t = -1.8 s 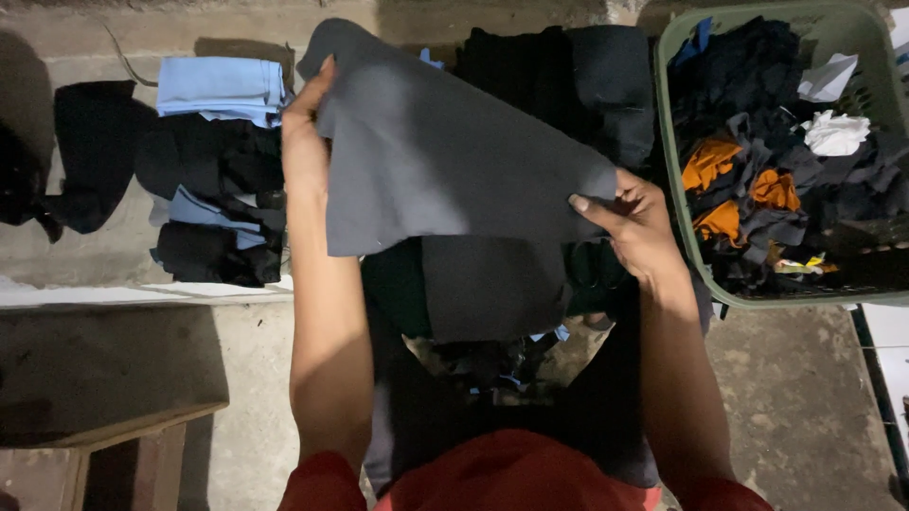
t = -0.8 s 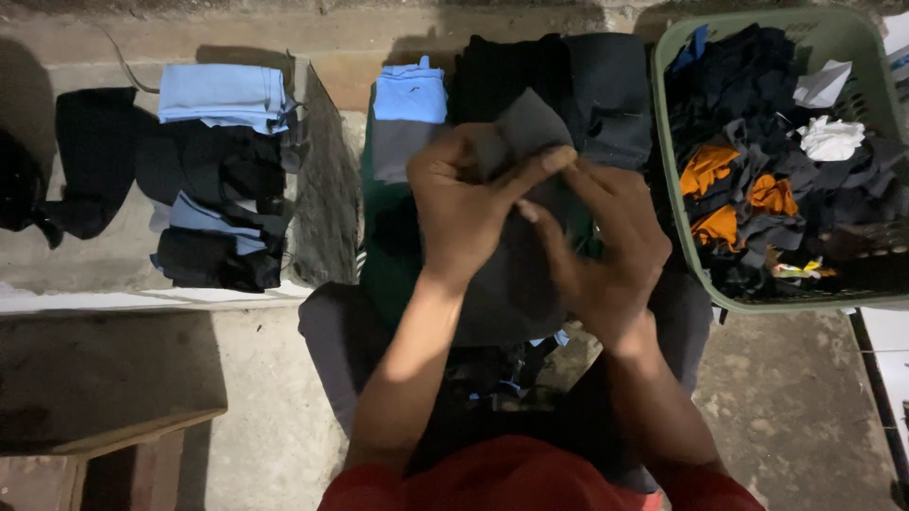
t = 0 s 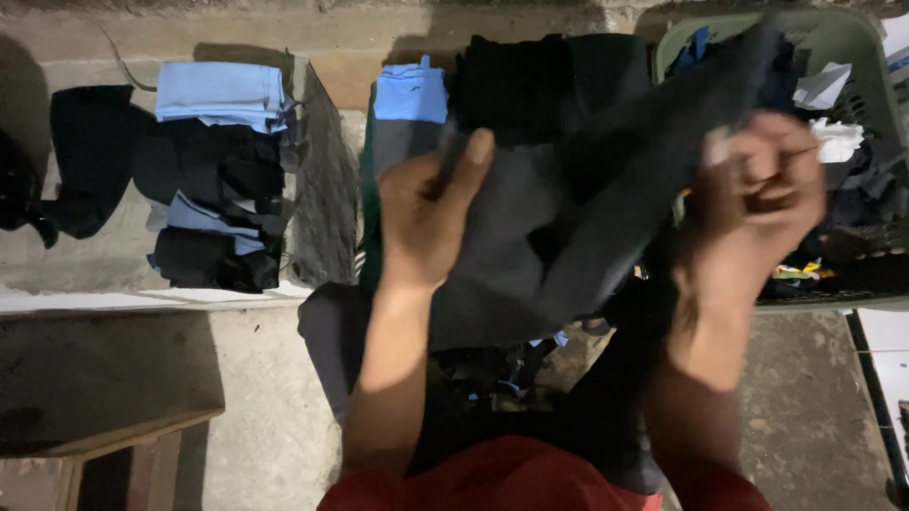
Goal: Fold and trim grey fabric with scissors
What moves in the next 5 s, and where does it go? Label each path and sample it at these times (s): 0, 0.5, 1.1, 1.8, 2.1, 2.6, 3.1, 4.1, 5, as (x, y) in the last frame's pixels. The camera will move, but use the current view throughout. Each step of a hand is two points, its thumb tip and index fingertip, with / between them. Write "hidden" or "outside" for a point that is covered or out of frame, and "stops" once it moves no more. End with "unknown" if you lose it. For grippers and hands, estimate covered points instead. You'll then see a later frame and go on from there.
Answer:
grey fabric piece: (490, 227) (468, 338) (482, 344) (496, 330) (494, 298) (485, 218) (487, 286) (479, 250) (478, 244)
grey fabric piece: (653, 163) (608, 116) (581, 116) stops
left hand: (485, 145)/(439, 211) (508, 293)/(453, 321) (523, 338)/(466, 350) (480, 360)/(461, 342) (412, 299)/(413, 277) (377, 210)/(333, 266) (385, 268)/(361, 313) (488, 245)/(470, 225) (526, 310)/(546, 286)
right hand: (710, 138)/(740, 136) (717, 6)/(718, 28) (537, 292)/(503, 245) (564, 288)/(561, 276) (646, 230)/(656, 261) (660, 149)/(663, 178) (621, 208)/(631, 237) (546, 211)/(551, 208) (569, 344)/(570, 326)

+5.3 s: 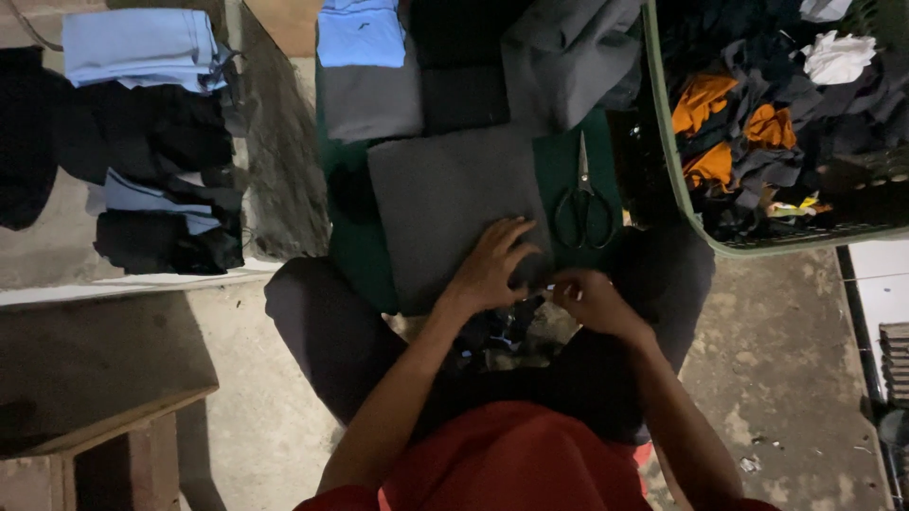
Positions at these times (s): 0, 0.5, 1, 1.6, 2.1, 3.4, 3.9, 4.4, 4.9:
grey fabric piece: (459, 213) (461, 213) (458, 214) (460, 224) (466, 228) (433, 241) stops
grey fabric piece: (568, 60) (568, 60) (568, 60) (568, 60) (568, 60) (598, 32) (619, 78) (569, 158) (538, 299)
left hand: (524, 285)/(537, 250) (503, 257)/(525, 235) (496, 247)/(516, 232) (481, 220)/(450, 179) (500, 229)/(461, 180) (528, 172)/(490, 114) (512, 156)/(510, 126) (402, 188)/(447, 176) (534, 335)/(539, 266)
right hand: (551, 292)/(548, 285) (535, 287)/(536, 279) (519, 276)/(524, 275) (539, 270)/(540, 281) (547, 281)/(545, 287) outside/(678, 10) outside (750, 84)/(721, 90) (537, 317)/(542, 317)

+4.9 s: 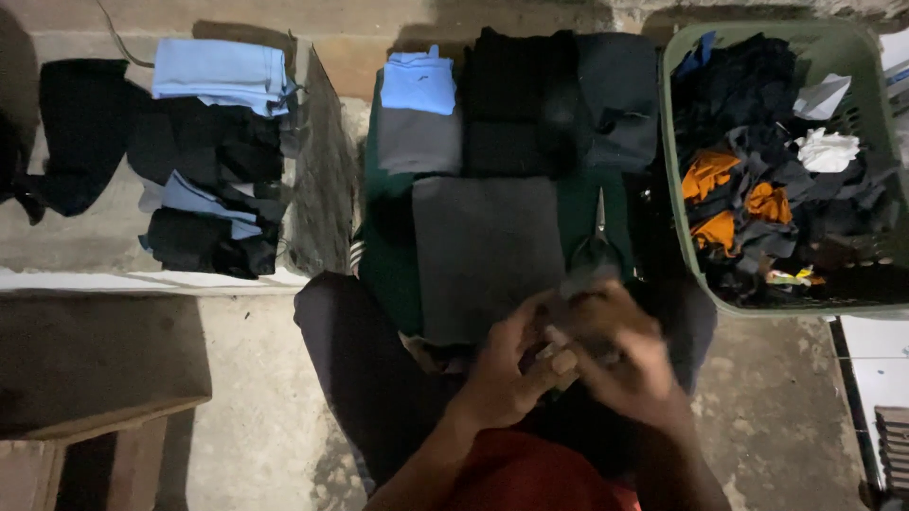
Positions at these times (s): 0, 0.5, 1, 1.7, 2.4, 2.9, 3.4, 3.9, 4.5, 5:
grey fabric piece: (568, 319) (530, 338) (521, 345) (542, 366) (526, 291) (536, 356) (507, 361) (493, 329) (523, 280) (525, 258)
left hand: (567, 346)/(570, 291) (522, 300)/(507, 355) (462, 336)/(473, 305) (437, 372)/(431, 383) (405, 284)/(390, 281) (510, 364)/(520, 333) (482, 336)/(457, 381) (425, 321)/(410, 362) (385, 257)/(351, 313) (374, 255)/(357, 310)
right hand: (566, 335)/(571, 335) (548, 334)/(561, 283) (568, 369)/(544, 321) (649, 357)/(647, 339) (650, 282)/(643, 298) (571, 369)/(546, 349) (546, 354)/(510, 277) (571, 285)/(569, 287) (675, 214)/(669, 215) (702, 212)/(701, 211)

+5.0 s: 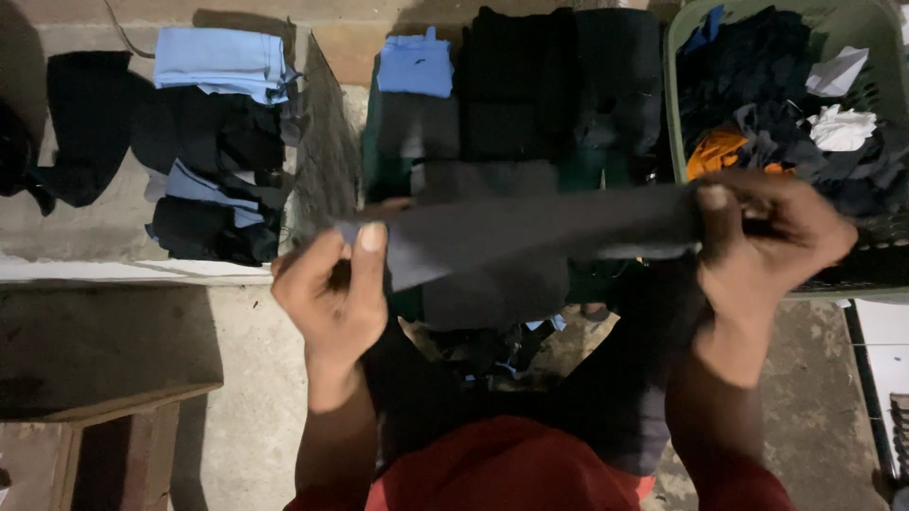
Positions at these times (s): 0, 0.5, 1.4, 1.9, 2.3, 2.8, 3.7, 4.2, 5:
grey fabric piece: (525, 230) (510, 324) (494, 248) (495, 248) (488, 250) (467, 250) stops
orange fabric scrap: (725, 214) (725, 214) (725, 214) (725, 214) (725, 214) (725, 214) (690, 223) (774, 209) (752, 214)
left hand: (375, 234)/(359, 289) (411, 308)/(413, 320) (420, 184)/(416, 189) (483, 222)/(480, 205) (507, 241)/(493, 204) (536, 247)/(503, 197) (538, 252)/(513, 198) (541, 249)/(516, 196) (543, 246)/(517, 193)
right hand: (713, 186)/(712, 185) (624, 278)/(619, 267) (544, 164)/(546, 170) (535, 197)/(538, 179) (507, 229)/(515, 197) (642, 241)/(651, 233) (683, 233)/(679, 226) (718, 218)/(723, 219) (737, 193)/(738, 194)

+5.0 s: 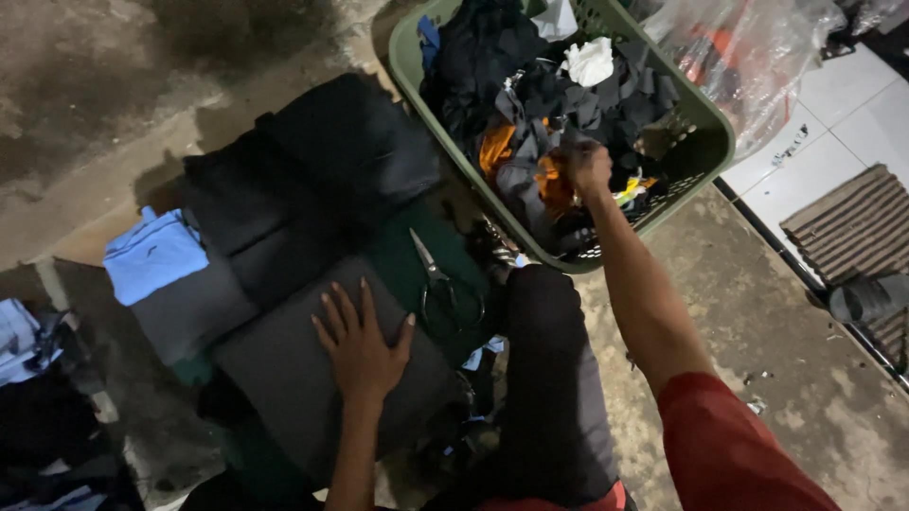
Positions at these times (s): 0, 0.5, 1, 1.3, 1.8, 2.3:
small grey fabric scrap: hidden (586, 126) (601, 117) (642, 91) (590, 201) (543, 247)
left hand: (413, 319)/(362, 284) (418, 327)/(367, 291) (419, 336)/(366, 300) (413, 336)/(360, 302) (472, 314)/(450, 283) (524, 256)/(519, 244)
right hand: (563, 143)/(565, 142) (569, 131)/(589, 136) (603, 96)/(621, 106) (650, 107)/(652, 118) (582, 204)/(596, 199) (552, 264)/(559, 238)

